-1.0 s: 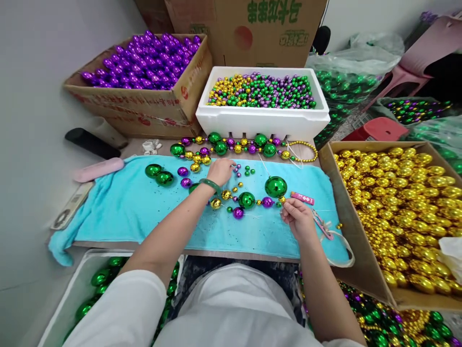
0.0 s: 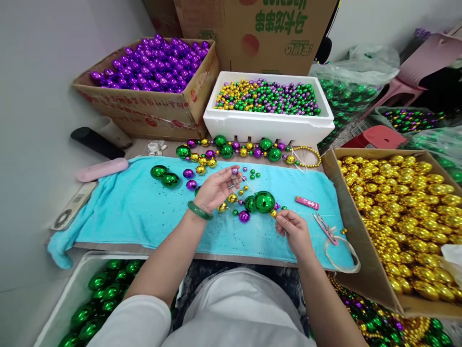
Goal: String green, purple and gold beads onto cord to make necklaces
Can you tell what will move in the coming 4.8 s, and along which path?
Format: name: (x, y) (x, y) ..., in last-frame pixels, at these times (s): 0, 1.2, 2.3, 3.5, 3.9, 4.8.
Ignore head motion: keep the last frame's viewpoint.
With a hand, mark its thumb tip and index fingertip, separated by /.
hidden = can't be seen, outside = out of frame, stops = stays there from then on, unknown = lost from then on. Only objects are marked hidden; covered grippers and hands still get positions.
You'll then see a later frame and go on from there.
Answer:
partly strung bead necklace: (245, 205) (245, 205) (245, 205) (233, 202) (222, 195) (222, 199)
long beading needle: (250, 187) (243, 187) (252, 199) hidden (353, 178) (316, 190)
large green bead: (265, 201) (258, 202) (255, 210) (256, 227) (221, 211) (220, 216)
small purple bead: (235, 171) (231, 171) (250, 194) (236, 218) stops
left hand: (233, 171)/(237, 168) (229, 172)/(230, 170) (251, 188)/(250, 190) (264, 242)/(263, 220) (216, 221)/(229, 217) (190, 216)/(195, 206)
right hand: (277, 216)/(276, 220) (270, 215)/(271, 218) (259, 225)/(260, 223) (333, 230)/(327, 228) (335, 218)/(334, 217) (312, 221)/(316, 222)

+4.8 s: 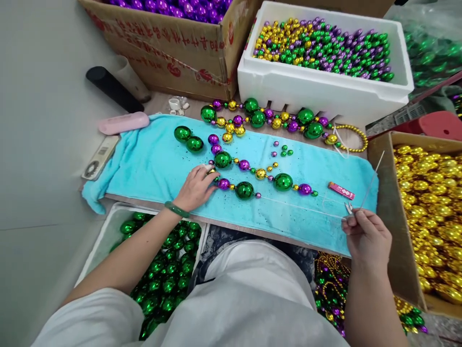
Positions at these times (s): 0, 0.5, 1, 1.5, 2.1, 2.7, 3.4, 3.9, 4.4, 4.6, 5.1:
partly strung bead necklace: (247, 173) (247, 171) (247, 172) (245, 169) (264, 179) stops
long beading needle: (373, 180) (363, 180) (362, 176) (362, 170) (346, 169) (276, 177) (285, 183) (288, 180) (291, 182) (292, 181) (296, 180)
medium gold bead: (227, 137) (227, 137) (227, 137) (227, 137) (233, 135) (256, 144) (265, 149) (277, 156) (282, 157) (284, 156) (296, 168)
left hand: (216, 186)/(221, 177) (209, 172)/(219, 172) (200, 165)/(210, 159) (203, 150)/(206, 145) (238, 144)/(236, 137) (249, 140)/(257, 139) (265, 150)/(263, 139) (281, 164)/(274, 140) (286, 165)/(279, 141) (287, 164)/(280, 140) (301, 178)/(296, 154)
right hand: (358, 213)/(359, 214) (353, 211)/(356, 214) (351, 206)/(352, 208) (352, 203)/(352, 202) (343, 200)/(340, 198) (298, 204)/(291, 202) (302, 203)/(295, 203) (306, 201)/(300, 201) (307, 199)/(300, 201) (308, 198)/(302, 199) (310, 197)/(305, 198)

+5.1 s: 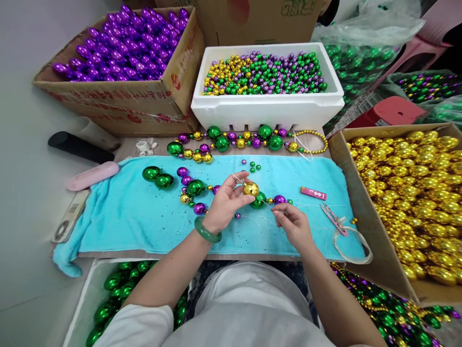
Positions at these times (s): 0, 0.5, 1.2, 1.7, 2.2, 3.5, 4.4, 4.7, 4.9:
long beading needle: (260, 197) (274, 177) (262, 182) (256, 183) (254, 185) (253, 188) (252, 187) (244, 189) (243, 192)
medium gold bead: (250, 189) (287, 196) (278, 199) (273, 199) (271, 201) (270, 205) (268, 203) (263, 205) (261, 208)
small green bead: (253, 170) (249, 167) (243, 163) (234, 163) (234, 165) (232, 169) (260, 197) (255, 199) (254, 201)
medium purple bead: (183, 172) (183, 172) (183, 172) (183, 172) (183, 172) (183, 172) (197, 161) (213, 169) (215, 170)
left hand: (255, 199)/(250, 175) (255, 172)/(255, 173) (240, 160)/(245, 160) (231, 160)/(238, 159) (231, 163)/(236, 163) (229, 166)/(230, 169) (200, 167)/(198, 157) (210, 171)/(213, 160) (210, 170)/(216, 165)
right hand: (274, 212)/(273, 213) (294, 204)/(293, 204) (287, 207)/(284, 206) (283, 208)/(280, 207) (278, 209)/(276, 209) (276, 211)/(276, 214) (274, 209)/(273, 211) (269, 211)/(269, 213) (268, 214)/(268, 216)

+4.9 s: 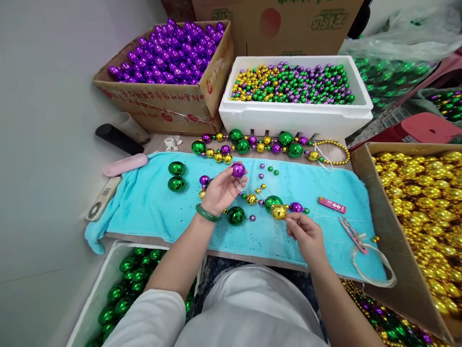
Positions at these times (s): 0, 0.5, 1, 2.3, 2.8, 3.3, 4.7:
long beading needle: (262, 195) (264, 194) (269, 197) (278, 189) (270, 191) (270, 191) (284, 213)
medium gold bead: (279, 212) (280, 212) (283, 211) (294, 211) (287, 211) (287, 211) (264, 224)
small green bead: (272, 204) (273, 204) (276, 204) (287, 200) (279, 202) (279, 201) (274, 226)
medium purple bead: (238, 171) (242, 171) (255, 181) (280, 190) (271, 192) (271, 192) (284, 230)
small gold bead: (258, 191) (258, 191) hidden (260, 173) (252, 171) (259, 177) (291, 243)
left hand: (234, 170)/(240, 166) (238, 171)/(242, 170) (256, 185)/(252, 174) (260, 172)/(265, 168) (251, 171)/(258, 166) (258, 175)/(264, 172) (219, 167)/(216, 160)
right hand: (287, 219)/(285, 221) (288, 220)/(287, 222) (289, 217)/(289, 220) (300, 218)/(299, 219) (294, 219)/(294, 220) (293, 219)/(293, 219) (304, 223)/(299, 220)

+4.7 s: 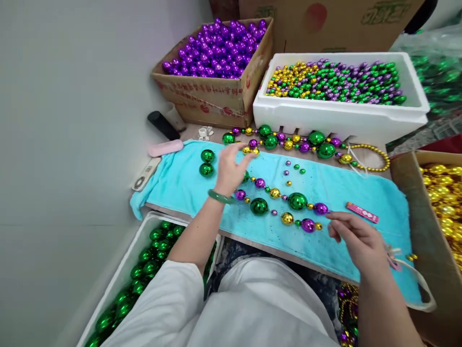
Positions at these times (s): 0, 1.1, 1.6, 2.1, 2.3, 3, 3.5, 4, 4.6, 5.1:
long beading needle: (310, 209) (293, 202) (299, 204) (323, 180) (328, 179) (307, 183) (305, 184) (314, 183) (306, 183) (298, 183)
large green bead: (206, 170) (267, 164) (285, 176) (331, 205) (335, 202) (320, 201) (320, 205) (323, 203) (319, 203) (313, 202)
small purple bead: (288, 163) (288, 163) (288, 163) (288, 163) (288, 163) (293, 157) (291, 160) (316, 188) (308, 187) (300, 187)
medium gold bead: (256, 151) (256, 151) (256, 151) (256, 151) (256, 151) (256, 151) (256, 151) (256, 151) (268, 149) (281, 158)
left hand: (253, 157)/(250, 150) (261, 155)/(269, 160) (279, 172)/(278, 165) (295, 182)/(296, 177) (285, 164)/(290, 163) (293, 157)/(300, 153) (293, 160)/(299, 154) (291, 168)/(294, 162) (272, 155)/(273, 150) (278, 153)/(287, 149)
right hand: (332, 221)/(326, 218) (313, 227)/(307, 230) (313, 222)/(306, 224) (333, 218)/(333, 226) (336, 216)/(337, 226) (328, 216)/(326, 223) (327, 218)/(325, 225) (325, 214)/(327, 224) (326, 215)/(325, 225) (322, 216)/(320, 222)

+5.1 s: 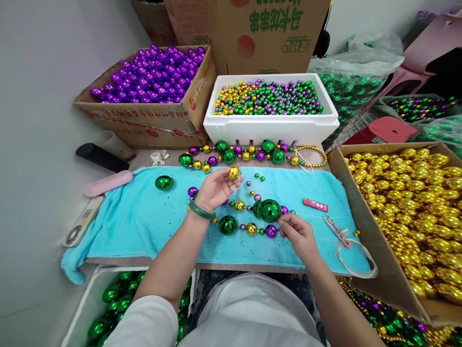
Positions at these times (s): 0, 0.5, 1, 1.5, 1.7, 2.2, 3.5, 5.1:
partly strung bead necklace: (238, 210) (238, 210) (238, 210) (238, 210) (238, 210) (231, 213) (243, 206) (218, 199)
long beading needle: (255, 194) (259, 197) (263, 203) (274, 208) (277, 210) (309, 208) (361, 187) hidden
large green bead: (227, 225) (227, 225) (227, 225) (227, 225) hidden hidden (222, 225) (166, 193)
small green bead: (261, 231) (261, 231) (261, 231) (261, 231) (261, 231) (269, 239) (214, 217) (214, 217)
medium purple bead: (271, 231) (271, 231) (271, 231) (271, 231) (271, 231) (275, 241) (223, 218) (223, 218)
large green bead: (270, 210) (270, 209) (273, 215) (277, 214) (279, 216) (291, 235) (287, 227) (244, 220)
small purple bead: (258, 198) (258, 196) (264, 203) (268, 203) (271, 206) hidden (300, 225) (258, 222)
medium gold bead: (234, 173) (239, 178) (249, 187) (264, 195) (269, 200) (303, 228) (312, 229) (268, 223)
left hand: (231, 170)/(239, 164) (240, 179)/(243, 167) (251, 192)/(252, 176) (269, 201)/(269, 187) (271, 189)/(276, 190) (324, 197)/(327, 205) (249, 237)/(254, 226) (171, 212)/(179, 212)
right hand: (279, 221)/(279, 227) (278, 221)/(280, 226) (281, 227)/(286, 230) (288, 230)/(291, 230) (290, 234)/(292, 228) (311, 225)/(308, 216) (336, 220)/(335, 217) unknown

